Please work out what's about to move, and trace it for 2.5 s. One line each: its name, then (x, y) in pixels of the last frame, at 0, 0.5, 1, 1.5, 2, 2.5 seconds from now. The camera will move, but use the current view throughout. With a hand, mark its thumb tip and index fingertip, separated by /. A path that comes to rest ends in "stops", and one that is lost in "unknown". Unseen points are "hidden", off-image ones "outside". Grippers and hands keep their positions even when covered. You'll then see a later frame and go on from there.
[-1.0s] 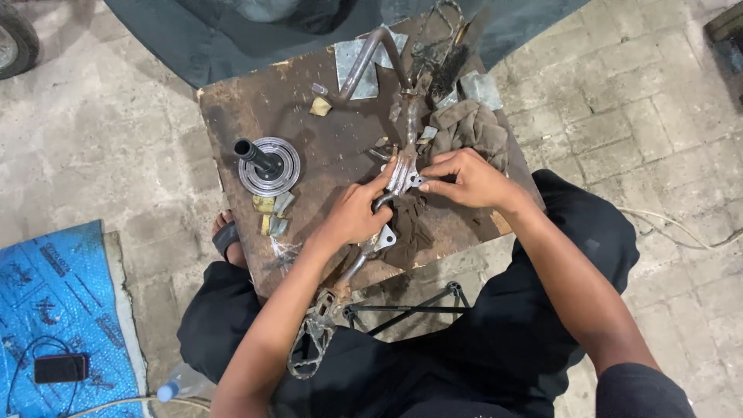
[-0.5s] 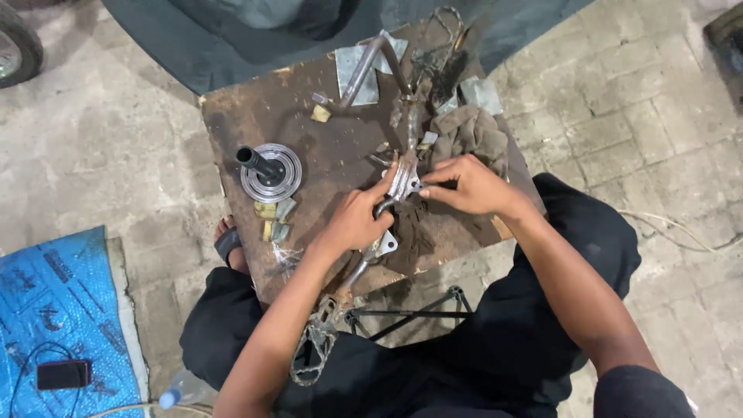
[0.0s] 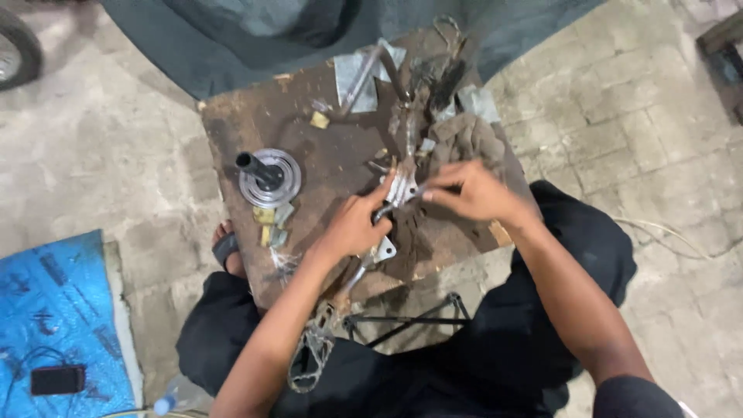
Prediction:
metal motorcycle footpeg bar assembly: (399, 189) (400, 187) (400, 189) (403, 194) (409, 210) (407, 208)
small gray piece of sandpaper: (420, 189) (422, 180) (415, 188) (422, 180) (440, 216) (422, 211)
left hand: (385, 223)/(396, 173) (382, 222)/(394, 172) (385, 226)/(390, 176) (339, 274)/(343, 270) (363, 303)/(357, 279) (378, 302)/(370, 275)
right hand: (425, 196)/(423, 196) (422, 183)/(417, 180) (418, 192)/(414, 190) (425, 187)/(427, 180) (435, 219)/(432, 212) (418, 224)/(421, 209)

